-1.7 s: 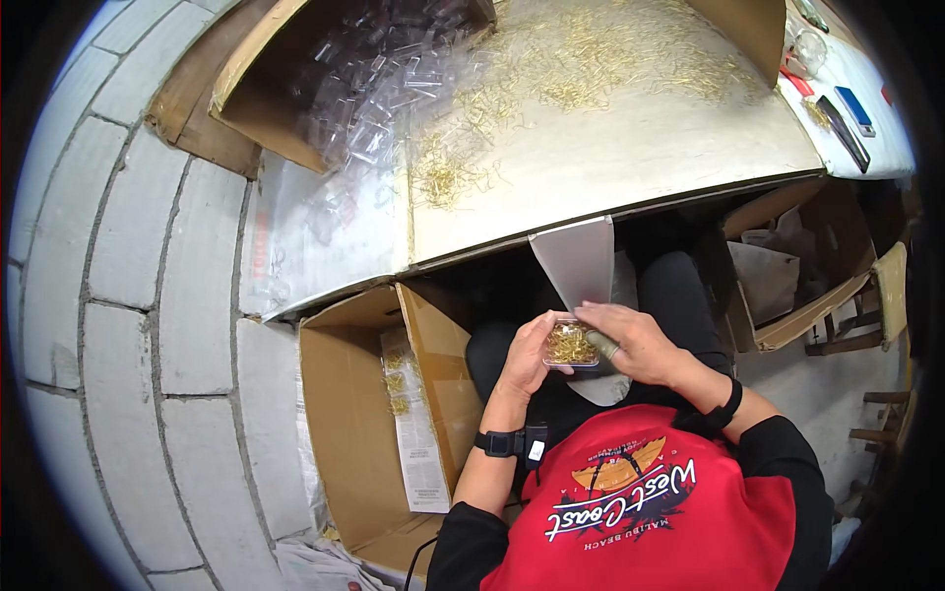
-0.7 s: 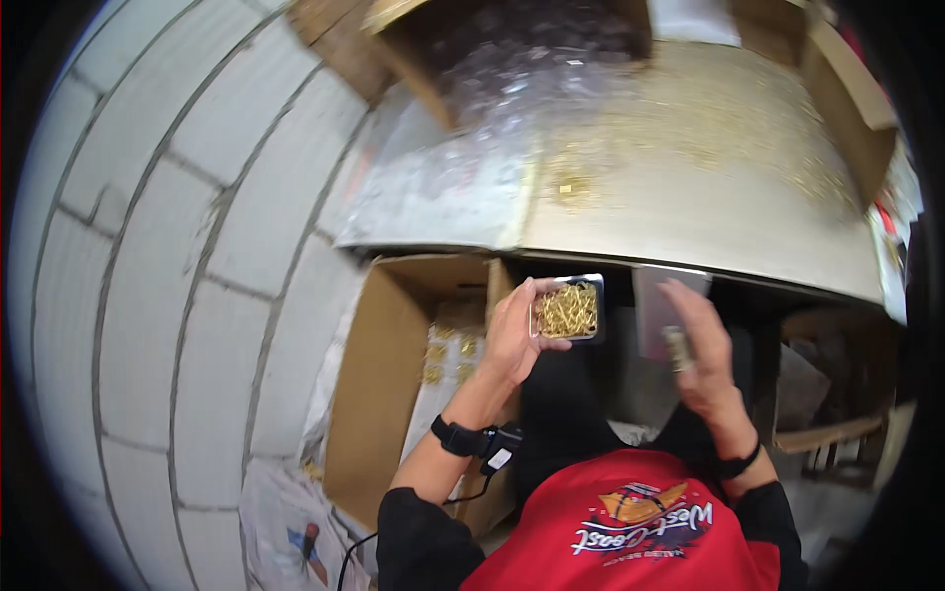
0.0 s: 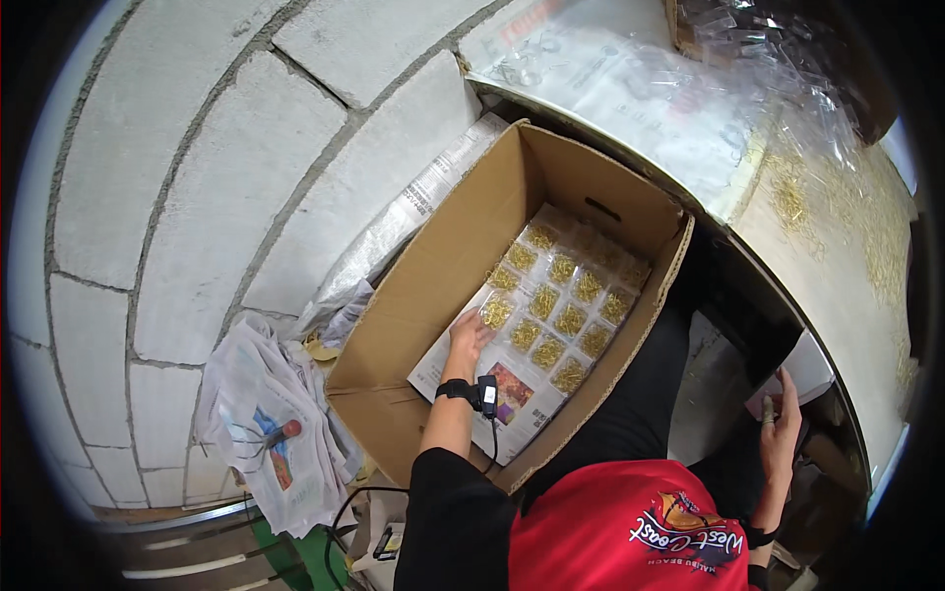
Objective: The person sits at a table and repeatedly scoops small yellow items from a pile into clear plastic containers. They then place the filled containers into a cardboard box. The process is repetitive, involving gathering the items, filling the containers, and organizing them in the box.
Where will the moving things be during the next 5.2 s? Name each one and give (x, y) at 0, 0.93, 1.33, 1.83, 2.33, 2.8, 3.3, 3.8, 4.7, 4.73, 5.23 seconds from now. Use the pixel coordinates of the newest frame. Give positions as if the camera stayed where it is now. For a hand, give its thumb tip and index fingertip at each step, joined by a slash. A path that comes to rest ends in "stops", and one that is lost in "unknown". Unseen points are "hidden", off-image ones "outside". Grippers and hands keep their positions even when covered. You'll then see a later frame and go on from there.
clear plastic container of gold pins: hidden hidden hidden hidden (803, 162) (697, 348) (719, 409) (716, 409) (733, 398) (735, 397) (754, 406)
left hand: (478, 316)/(479, 308) (486, 321)/(485, 324) (434, 274)/(435, 268) (796, 183)/(787, 172) (809, 180)/(807, 177) (699, 351)/(703, 322) (732, 373)/(736, 389) (721, 378)/(726, 393) (734, 365)/(740, 381) (736, 361)/(742, 377) (755, 381)/(762, 375)
right hand: (772, 403)/(786, 368) (770, 416)/(777, 390) (854, 314)/(858, 299) (839, 297)/(848, 270) (841, 258)/(855, 243) (849, 300)/(852, 277) (794, 355)/(810, 331) (765, 444)/(777, 418) (725, 430)/(745, 398) (724, 430)/(744, 399) (740, 433)/(766, 400)

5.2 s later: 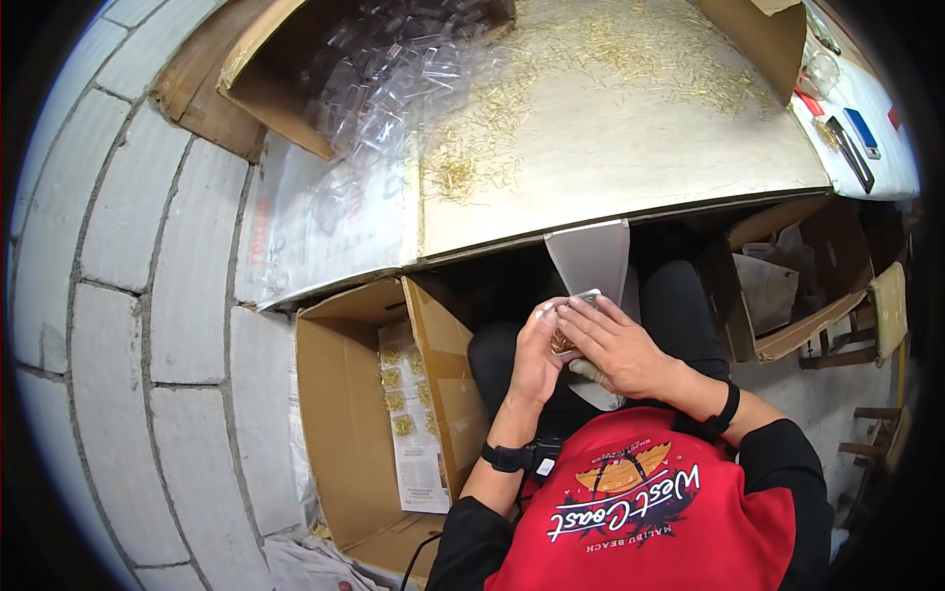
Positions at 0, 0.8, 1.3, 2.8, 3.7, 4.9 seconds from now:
clear plastic container of gold pins: (571, 328) (560, 352) (593, 343) (586, 354) (601, 333) (597, 335)
left hand: (550, 314)/(562, 298) (548, 345)/(554, 332) (584, 330)/(591, 322) (561, 323)/(585, 331) (574, 309)/(592, 307) (588, 328)/(597, 307)
right hand: (580, 358)/(567, 318) (562, 208)/(547, 186) (563, 203)/(549, 186) (626, 335)/(616, 311) (617, 312)/(606, 294) (602, 300)/(596, 297)

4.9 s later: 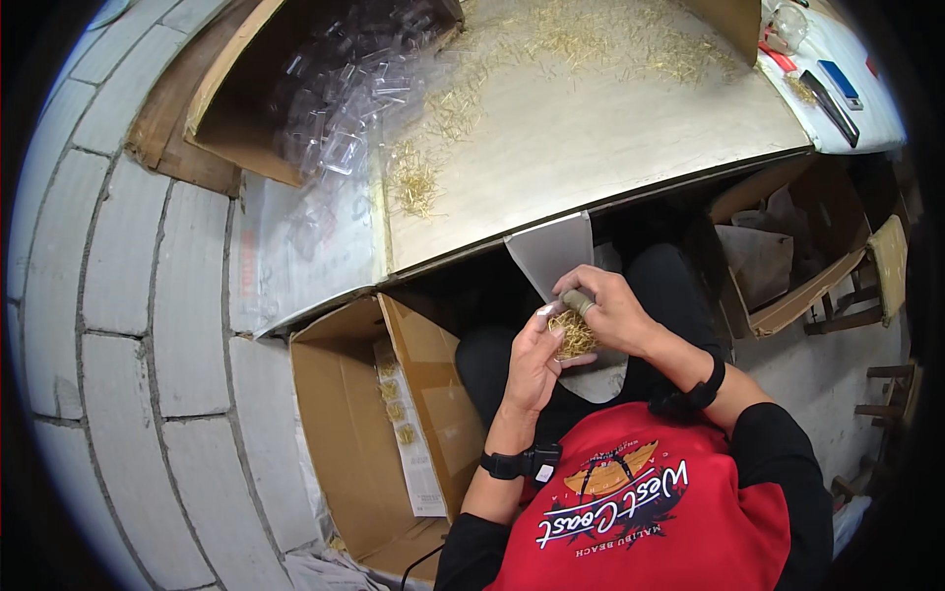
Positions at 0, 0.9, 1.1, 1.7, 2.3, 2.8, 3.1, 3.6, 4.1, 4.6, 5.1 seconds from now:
clear plastic container of gold pins: (570, 332) (557, 319) (565, 322) (559, 321) (554, 324) (558, 320) (567, 323) (570, 324) (553, 311) (556, 317) (518, 304)
left hand: (559, 327)/(569, 303) (526, 309)/(546, 296) (529, 311)/(549, 298) (525, 312)/(543, 298) (524, 312)/(542, 299) (526, 312)/(544, 299) (534, 313)/(553, 300) (532, 313)/(558, 300) (536, 327)/(538, 287) (530, 314)/(542, 292) (491, 317)/(505, 282)
right hand: (572, 297)/(565, 294) (585, 319)/(575, 278) (593, 298)/(580, 272) (593, 314)/(580, 279) (581, 323)/(565, 286) (589, 285)/(579, 268) (577, 285)/(571, 286) (581, 294)/(571, 290) (583, 295)/(564, 267) (575, 348)/(551, 314) (560, 315)/(543, 279)

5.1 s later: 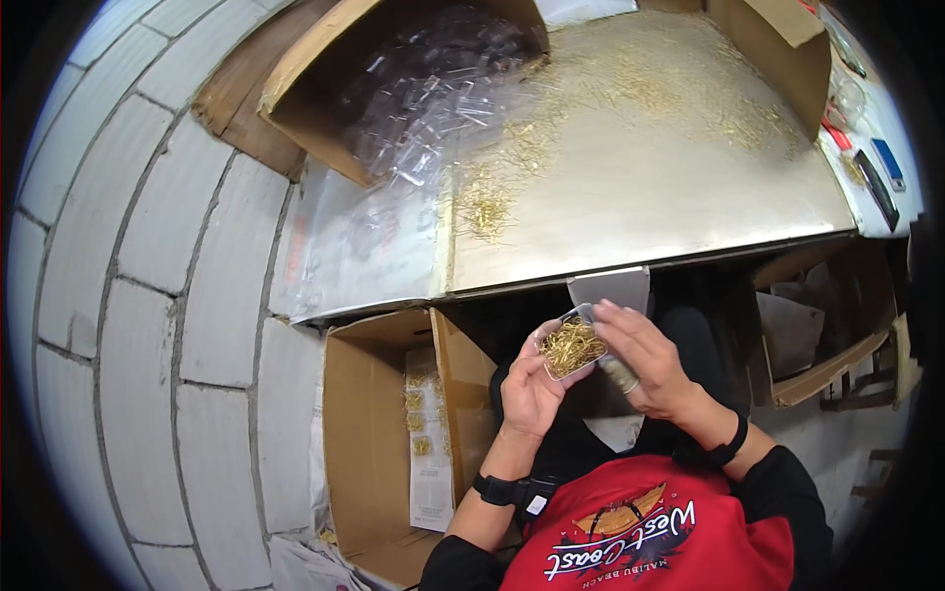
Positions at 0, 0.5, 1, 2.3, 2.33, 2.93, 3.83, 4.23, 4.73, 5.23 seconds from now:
clear plastic container of gold pins: (571, 346) (375, 371) (409, 457) (421, 471) stops
clear plastic container of gold pins: hidden hidden hidden hidden hidden hidden (553, 380) (619, 380) (618, 372) (609, 388)
left hand: (541, 354)/(559, 322) (389, 367)/(382, 346) (398, 463)/(407, 457) (415, 484)/(419, 485) (408, 483)/(413, 484) (419, 212)/(419, 227) (546, 381)/(542, 362) (595, 356)/(613, 353) (590, 356)/(613, 355) (591, 361)/(609, 362)
right hand: (606, 363)/(598, 327) (636, 338)/(612, 313) (602, 349)/(568, 333) (598, 310)/(584, 294) (597, 276)/(589, 263) (578, 204)/(566, 176) (588, 216)/(580, 189) (574, 247)/(577, 219) (633, 326)/(623, 296) (624, 396)/(609, 375)

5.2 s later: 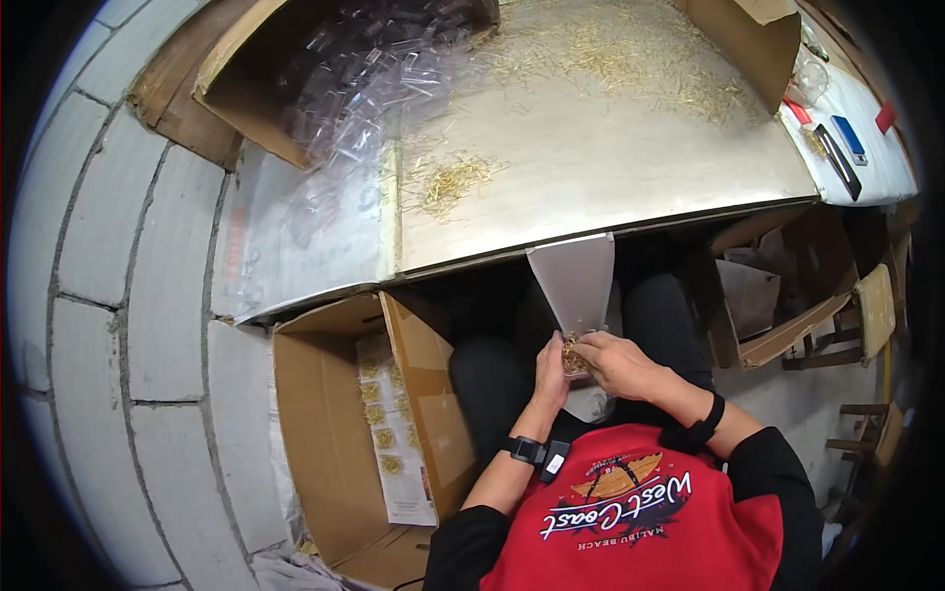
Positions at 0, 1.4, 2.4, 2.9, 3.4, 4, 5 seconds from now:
clear plastic container of gold pins: (577, 359) (573, 368) (581, 357) (589, 349) (572, 375) (564, 355) (523, 367)
left hand: (555, 333)/(574, 333) (566, 351)/(570, 346) (564, 335)/(576, 333) (566, 321)/(582, 319) (553, 349)/(571, 354) (534, 334)/(555, 328) (498, 352)/(513, 344)
right hand: (596, 367)/(578, 346) (544, 104)/(531, 93) (549, 198)/(536, 181) (571, 296)/(559, 270) (625, 349)/(613, 330) (588, 356)/(578, 320) (494, 241)/(481, 219)

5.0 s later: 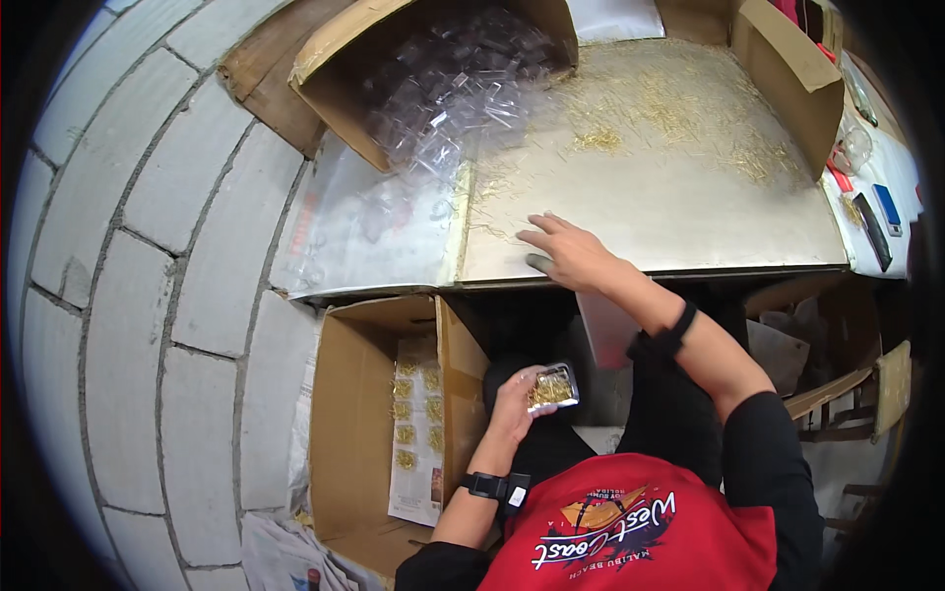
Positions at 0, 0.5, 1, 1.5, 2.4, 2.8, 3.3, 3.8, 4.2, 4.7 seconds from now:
clear plastic container of gold pins: (551, 389) (610, 385) (598, 406) (585, 377) (551, 361) (566, 365) (462, 361) (433, 450) (501, 477) hidden
left hand: (531, 371)/(545, 367) (591, 356)/(610, 357) (588, 375)/(602, 387) (568, 349)/(585, 352) (531, 347)/(538, 343) (547, 351)/(556, 345) (417, 344)/(448, 340) (415, 457)/(421, 450) (486, 485)/(485, 481) (381, 401)/(385, 395)
right hand: (546, 270)/(537, 248) (627, 324)/(612, 304) (651, 370)/(645, 350) (606, 395)/(603, 347) (584, 355)/(583, 364) (590, 364)/(593, 357) (603, 358)/(602, 352) (627, 355)/(626, 350) (619, 393)/(613, 380) (644, 213)/(639, 202)

